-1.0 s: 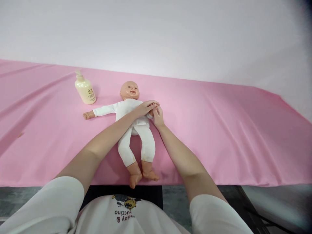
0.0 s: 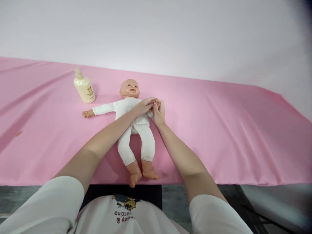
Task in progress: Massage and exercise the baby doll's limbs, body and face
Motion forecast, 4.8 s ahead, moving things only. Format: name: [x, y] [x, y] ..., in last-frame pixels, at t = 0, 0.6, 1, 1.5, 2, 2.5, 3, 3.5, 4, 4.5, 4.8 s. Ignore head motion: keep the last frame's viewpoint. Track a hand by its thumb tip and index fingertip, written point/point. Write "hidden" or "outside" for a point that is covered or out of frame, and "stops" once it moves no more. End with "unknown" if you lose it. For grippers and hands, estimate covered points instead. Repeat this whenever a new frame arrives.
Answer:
right hand: [155, 102]/[154, 102] [162, 102]/[152, 104] [158, 102]/[151, 103] [154, 104]/[151, 104] [156, 103]/[151, 104] [157, 104]/[155, 99] [150, 107]/[157, 97] [154, 104]/[152, 99] [154, 104]/[152, 98] [162, 102]/[152, 99] [160, 103]/[154, 97]

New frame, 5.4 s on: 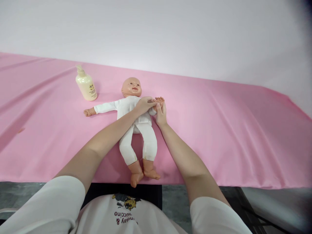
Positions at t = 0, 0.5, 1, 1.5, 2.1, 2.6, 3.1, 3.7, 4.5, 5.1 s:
left hand: [158, 102]/[153, 105] [159, 112]/[160, 104] [155, 106]/[157, 107] [143, 102]/[144, 103] [111, 118]/[113, 117] [106, 108]/[100, 101] [100, 106]/[107, 105] [112, 115]/[111, 109] [107, 112]/[110, 114] [96, 109]/[107, 109]
right hand: [159, 103]/[154, 99] [166, 102]/[157, 98] [164, 100]/[162, 96] [174, 101]/[178, 101] [168, 105]/[175, 99] [118, 100]/[120, 88] [104, 110]/[103, 103] [105, 111]/[102, 109] [103, 120]/[100, 107] [104, 117]/[103, 110]

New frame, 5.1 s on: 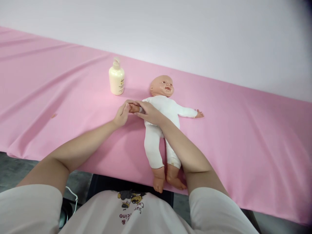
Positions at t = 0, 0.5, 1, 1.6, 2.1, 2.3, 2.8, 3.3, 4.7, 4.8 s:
left hand: [128, 104]/[136, 105] [131, 108]/[140, 109] [139, 112]/[138, 107] [136, 108]/[137, 108] [139, 114]/[141, 111] [139, 115]/[141, 105] [140, 114]/[141, 105] [139, 114]/[136, 106] [137, 111]/[136, 103] [138, 112]/[137, 104]
right hand: [133, 113]/[131, 106] [133, 117]/[133, 106] [134, 114]/[138, 113] [135, 117]/[136, 114] [134, 117]/[137, 114] [132, 113]/[137, 112] [135, 108]/[136, 111] [135, 113]/[135, 112] [140, 111]/[143, 110] [138, 112]/[143, 110]

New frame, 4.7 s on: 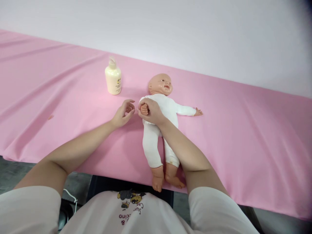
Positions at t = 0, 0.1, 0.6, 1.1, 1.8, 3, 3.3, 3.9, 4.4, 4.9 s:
baby doll in white onesie: [160, 118] [160, 118] [159, 118] [159, 118] [160, 118] [159, 118] [159, 118] [163, 125] [164, 124] [170, 130]
left hand: [134, 110]/[134, 102] [135, 112]/[134, 103] [138, 113]/[134, 103] [133, 108]/[132, 97] [136, 111]/[132, 99] [115, 93]/[118, 98] [113, 94]/[117, 97] [120, 99]/[123, 100] [143, 145]/[138, 132] unknown
right hand: [138, 111]/[140, 109] [135, 112]/[140, 110] [137, 104]/[129, 106] [133, 109]/[130, 96] [136, 112]/[128, 101] [136, 104]/[131, 102] [144, 102]/[138, 100] [139, 182]/[136, 153] [145, 163]/[147, 140] [140, 168]/[143, 145]

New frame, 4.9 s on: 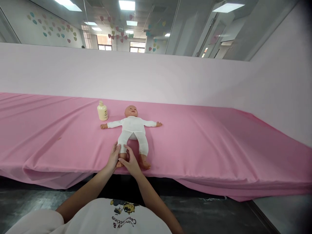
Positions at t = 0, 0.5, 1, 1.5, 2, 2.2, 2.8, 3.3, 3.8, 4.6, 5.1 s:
right hand: [121, 157]/[123, 145] [124, 153]/[123, 144] [117, 162]/[116, 152] [116, 164]/[117, 151] [120, 163]/[116, 156] [120, 162]/[117, 155] [122, 161]/[121, 149] [125, 160]/[121, 150] [121, 163]/[120, 150] [126, 157]/[121, 153] [126, 159]/[121, 153]

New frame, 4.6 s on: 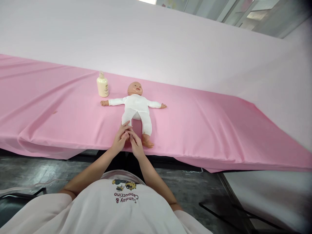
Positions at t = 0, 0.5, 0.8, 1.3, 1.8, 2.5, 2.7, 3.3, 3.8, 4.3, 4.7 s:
left hand: [127, 132]/[132, 127] [126, 131]/[133, 129] [123, 131]/[132, 129] [132, 136]/[129, 125] [132, 134]/[130, 136] [130, 137]/[132, 141] [132, 137]/[131, 139] [128, 134]/[131, 141] [119, 130]/[123, 121] [122, 127]/[121, 118] [120, 124]/[120, 118]
right hand: [129, 135]/[124, 131] [129, 137]/[124, 131] [129, 142]/[123, 131] [125, 138]/[130, 139] [127, 134]/[130, 133] [129, 132]/[131, 136] [128, 134]/[130, 134] [128, 134]/[130, 134] [123, 138]/[128, 130] [122, 140]/[121, 130] [124, 140]/[118, 139]

